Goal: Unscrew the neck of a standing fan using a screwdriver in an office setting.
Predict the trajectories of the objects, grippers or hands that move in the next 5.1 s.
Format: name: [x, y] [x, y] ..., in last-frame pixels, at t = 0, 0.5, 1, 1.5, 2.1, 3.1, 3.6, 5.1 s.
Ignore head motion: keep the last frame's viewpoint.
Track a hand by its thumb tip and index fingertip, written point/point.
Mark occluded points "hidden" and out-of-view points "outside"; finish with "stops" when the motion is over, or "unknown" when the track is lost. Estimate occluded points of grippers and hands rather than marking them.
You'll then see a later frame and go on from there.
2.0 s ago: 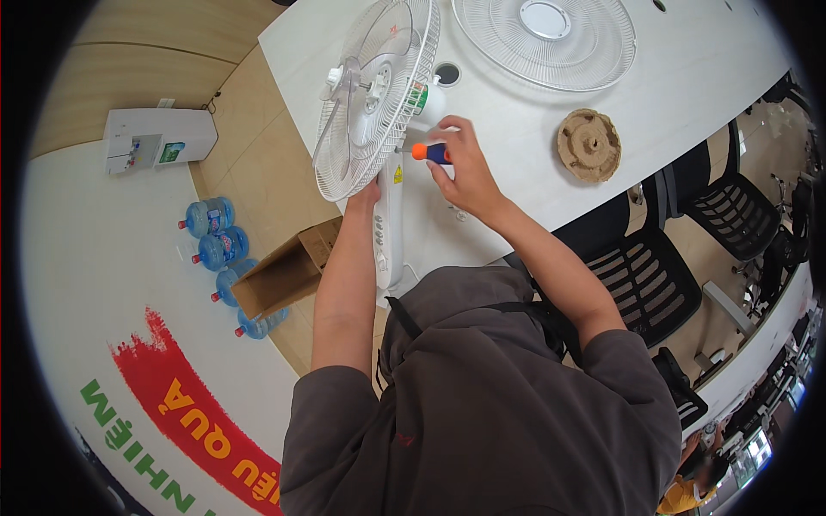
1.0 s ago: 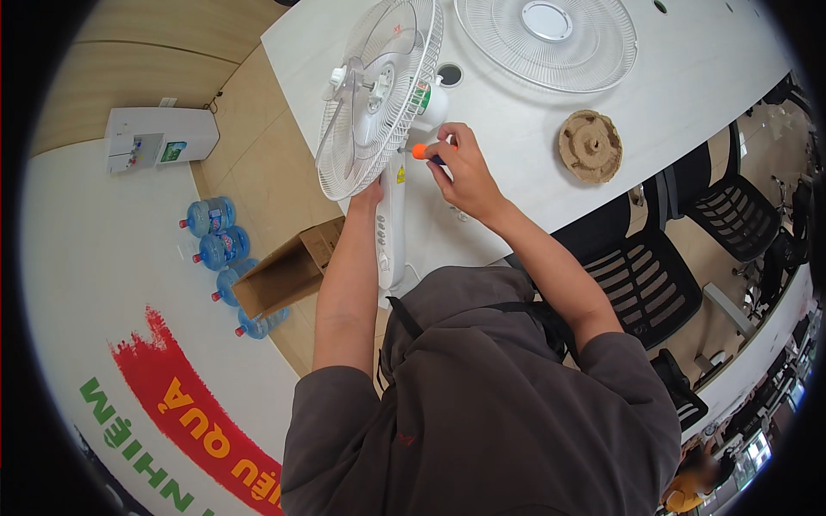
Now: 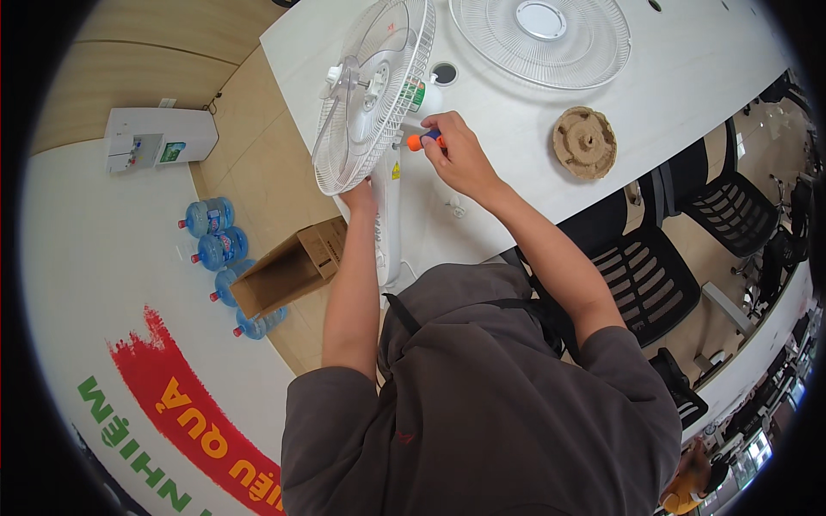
orange and blue screwdriver: [425, 138] [426, 139] [432, 139] [421, 140] [432, 131] [427, 142] [427, 141] [442, 140]
left hand: [353, 162]/[353, 155] [469, 199]/[467, 188] [454, 199]/[448, 189] [383, 157]/[366, 147] [386, 160]/[371, 140] [385, 157]/[375, 142] [387, 157]/[375, 141] [395, 158]/[376, 147]
right hand: [427, 140]/[427, 124] [433, 138]/[432, 126] [432, 134]/[442, 124] [417, 150]/[417, 130] [431, 132]/[440, 117] [423, 147]/[442, 123] [432, 150]/[443, 129] [441, 124]/[465, 121]

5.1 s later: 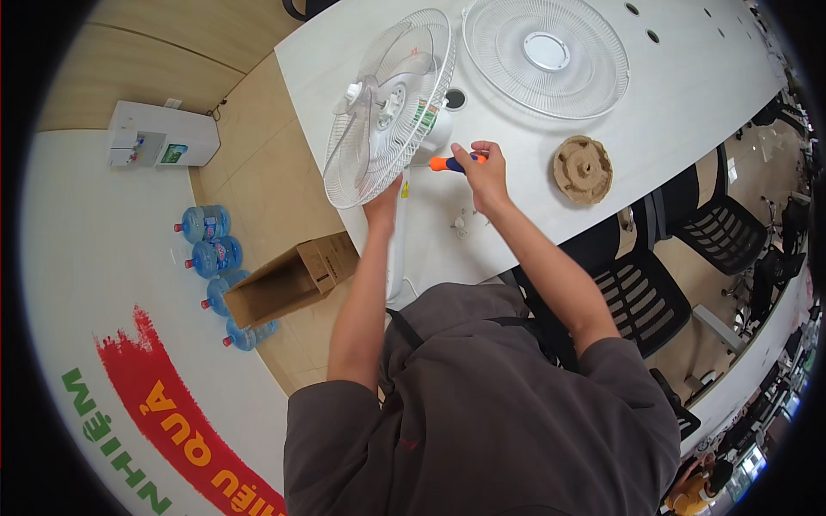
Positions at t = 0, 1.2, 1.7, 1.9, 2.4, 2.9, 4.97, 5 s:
orange and blue screwdriver: [450, 163] [438, 177] [437, 175] [438, 176] [440, 177] [440, 173] [436, 186] [439, 184]
left hand: [403, 178]/[385, 166] [416, 169]/[433, 168] [412, 172]/[427, 166] [413, 172]/[425, 170] [423, 173]/[431, 168] [426, 167]/[438, 167] [410, 185]/[424, 172] [412, 183]/[426, 172]
right hand: [451, 148]/[473, 146] [451, 193]/[456, 178] [452, 191]/[459, 176] [457, 185]/[464, 169] [452, 191]/[454, 175] [450, 183]/[453, 172] [442, 197]/[451, 187] [443, 196]/[451, 186]

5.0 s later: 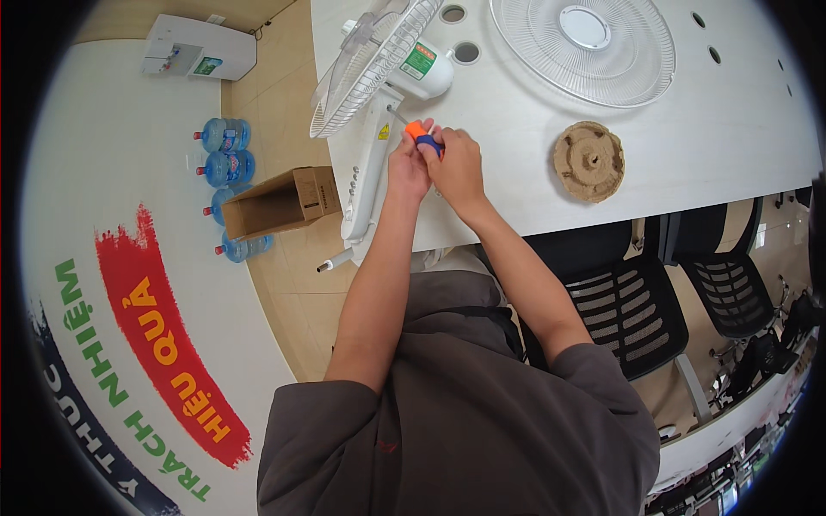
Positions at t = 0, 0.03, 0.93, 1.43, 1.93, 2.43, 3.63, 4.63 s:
orange and blue screwdriver: [422, 137] [426, 135] [425, 131] [412, 123] [409, 123] [420, 131] stops
left hand: [397, 130]/[416, 121] [400, 128]/[419, 121] [406, 120]/[421, 117] [390, 116]/[407, 109] stops
right hand: [420, 148]/[435, 141] [422, 147]/[435, 139] [423, 144]/[433, 134] [411, 139]/[430, 126] [421, 139]/[418, 121] [418, 148]/[426, 127] stops

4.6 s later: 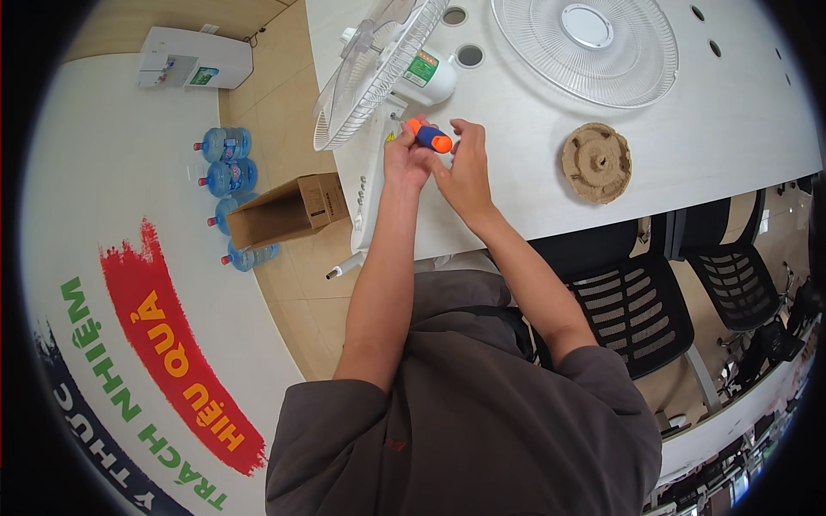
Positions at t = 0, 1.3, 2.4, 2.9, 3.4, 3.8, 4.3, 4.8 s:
orange and blue screwdriver: [426, 134] [416, 140] [414, 122] [442, 121] [442, 125] [454, 129] [451, 143] [445, 117]
black mesh-back office chair: [614, 288] [614, 288] [614, 288] [593, 304] [577, 331] [585, 348] [592, 264] [592, 264]
left hand: [403, 122]/[419, 118] [394, 129]/[411, 119] [397, 122]/[406, 112] [415, 117]/[429, 108] [421, 116]/[433, 107] [434, 119]/[441, 108] [427, 132]/[436, 122] [413, 117]/[423, 103]
right hand: [430, 152]/[440, 131] [418, 165]/[427, 136] [617, 320]/[611, 325] [600, 375]/[604, 376] [581, 433]/[588, 432] [577, 442]/[585, 447] [522, 200]/[538, 166] [459, 127]/[467, 119]

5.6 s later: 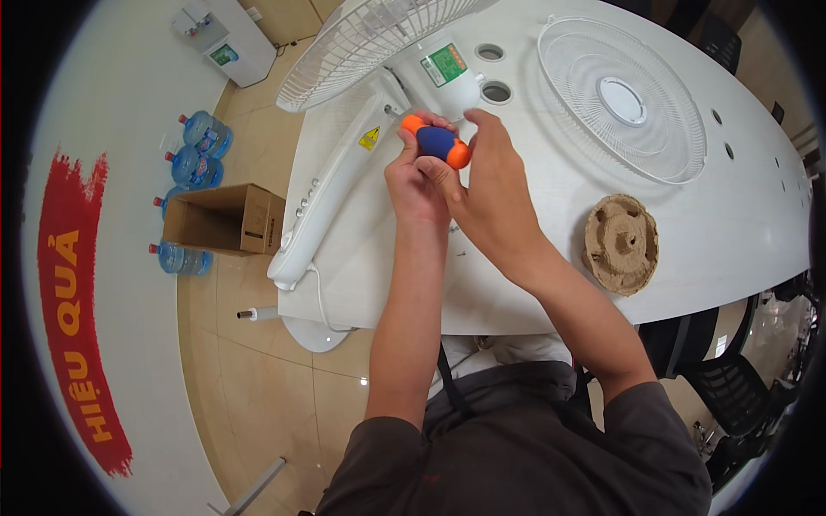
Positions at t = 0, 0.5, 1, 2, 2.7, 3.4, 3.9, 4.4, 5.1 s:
orange and blue screwdriver: [431, 138] [436, 117] [434, 118] [441, 134] [437, 127] [426, 126] [434, 126] [436, 122] [445, 125]
right hand: [438, 159]/[459, 127] [450, 146]/[441, 130] [443, 141]/[448, 119] [448, 155]/[450, 117] [449, 160]/[462, 133] [466, 151]/[441, 114] [452, 152]/[448, 115] [460, 146]/[443, 114] [455, 144]/[453, 108]

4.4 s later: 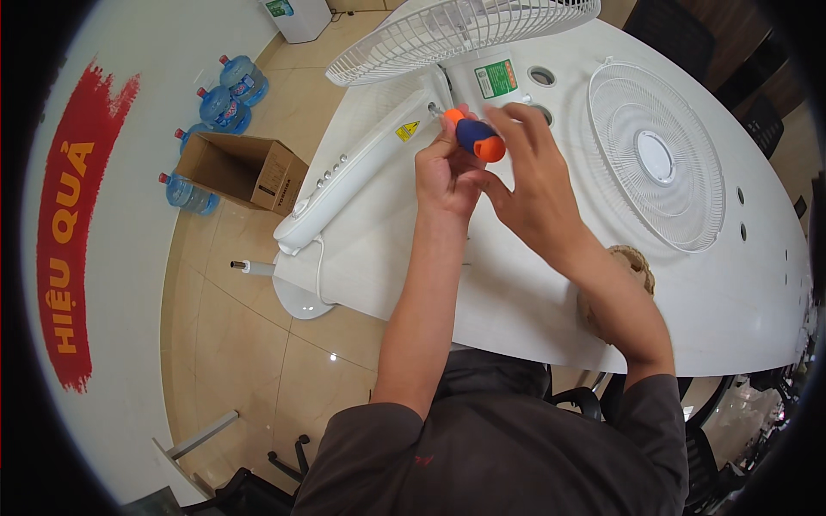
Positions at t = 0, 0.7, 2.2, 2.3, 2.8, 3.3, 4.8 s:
left hand: [439, 115]/[462, 109] [449, 121]/[467, 113] [434, 120]/[461, 107] [437, 117]/[464, 105] [439, 122]/[456, 108] [446, 114]/[458, 106] [417, 123]/[401, 93]
right hand: [490, 164]/[482, 130] [485, 161]/[493, 126] [486, 166]/[490, 132] [498, 158]/[488, 128] [484, 170]/[493, 134] [499, 164]/[486, 125] [490, 177]/[475, 160]

